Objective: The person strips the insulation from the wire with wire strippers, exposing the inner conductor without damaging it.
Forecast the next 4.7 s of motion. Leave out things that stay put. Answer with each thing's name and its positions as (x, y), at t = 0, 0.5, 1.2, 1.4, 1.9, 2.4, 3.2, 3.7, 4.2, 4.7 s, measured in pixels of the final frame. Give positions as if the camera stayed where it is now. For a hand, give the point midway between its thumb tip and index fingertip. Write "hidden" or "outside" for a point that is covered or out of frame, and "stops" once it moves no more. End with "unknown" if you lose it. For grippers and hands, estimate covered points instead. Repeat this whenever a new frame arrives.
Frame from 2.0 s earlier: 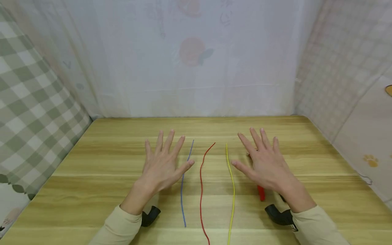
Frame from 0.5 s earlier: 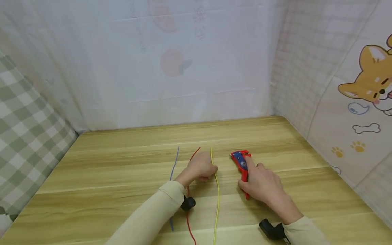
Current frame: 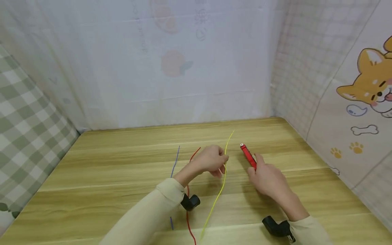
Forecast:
yellow wire: (223, 185) (222, 145) (183, 132) (173, 144) (174, 160) (175, 162) (179, 164) stops
red and blue wire stripper: (251, 160) (250, 154) (249, 152) (245, 156) (244, 165) (242, 169) stops
left hand: (228, 163) (224, 137) (196, 134) (191, 140) (190, 157) (191, 159) (195, 163) stops
right hand: (259, 162) (254, 158) (245, 159) (241, 162) (236, 173) (234, 177) stops

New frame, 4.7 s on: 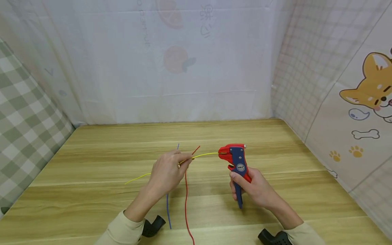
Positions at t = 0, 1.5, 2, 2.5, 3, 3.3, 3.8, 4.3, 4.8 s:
yellow wire: (179, 163) (196, 145) (205, 148) (216, 168) (216, 185) (215, 186) (217, 187) stops
red and blue wire stripper: (241, 170) (253, 160) (253, 159) (255, 158) (252, 160) (251, 161) stops
left hand: (196, 162) (198, 151) (219, 140) (222, 146) (221, 163) (221, 167) (221, 169) (214, 162) (189, 167)
right hand: (235, 178) (245, 164) (247, 162) (249, 161) (247, 163) (245, 164) stops

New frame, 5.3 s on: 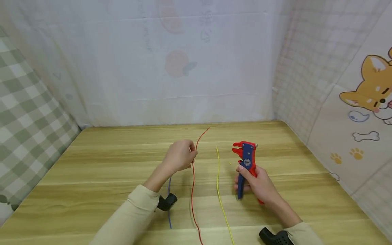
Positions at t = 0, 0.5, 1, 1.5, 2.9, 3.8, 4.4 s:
red wire: (194, 182) (171, 146) (169, 154) (170, 161) (169, 164) stops
red and blue wire stripper: (247, 165) (246, 165) (247, 166) (243, 170) stops
left hand: (199, 156) (198, 133) (193, 148) (193, 154) (194, 157) stops
right hand: (242, 169) (242, 169) (241, 170) (236, 175) stops

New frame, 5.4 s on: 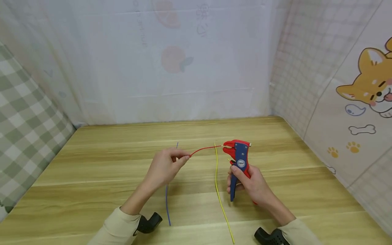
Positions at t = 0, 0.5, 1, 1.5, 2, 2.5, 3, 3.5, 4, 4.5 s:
red wire: (171, 167) (167, 172) (189, 177) (193, 189) (194, 192) stops
blue wire: (167, 186) (167, 186) (167, 186) (167, 186) (167, 186) (167, 186) (169, 181) (158, 178) (169, 157) (176, 150)
left hand: (193, 159) (185, 152) (197, 151) (197, 163) (196, 170) (184, 161) (172, 174) (171, 169) (178, 157) (189, 152)

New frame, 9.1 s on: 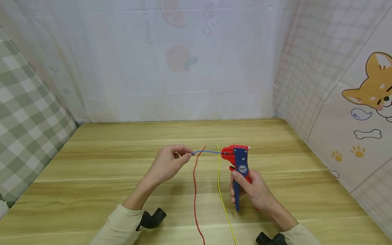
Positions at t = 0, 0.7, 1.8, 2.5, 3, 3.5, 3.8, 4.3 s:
blue wire: (181, 156) (181, 155) (177, 156) (180, 176) (178, 185) (178, 185) (178, 184) (174, 183)
red and blue wire stripper: (243, 171) (244, 170) (253, 164) (253, 163) (251, 163) (255, 160) (260, 157) (260, 169)
left hand: (196, 157) (196, 157) (188, 149) (185, 163) (184, 169) (183, 169) (182, 168) (178, 160)
right hand: (236, 180) (238, 177) (246, 167) (247, 165) (246, 165) (256, 157) (262, 153) (260, 165)

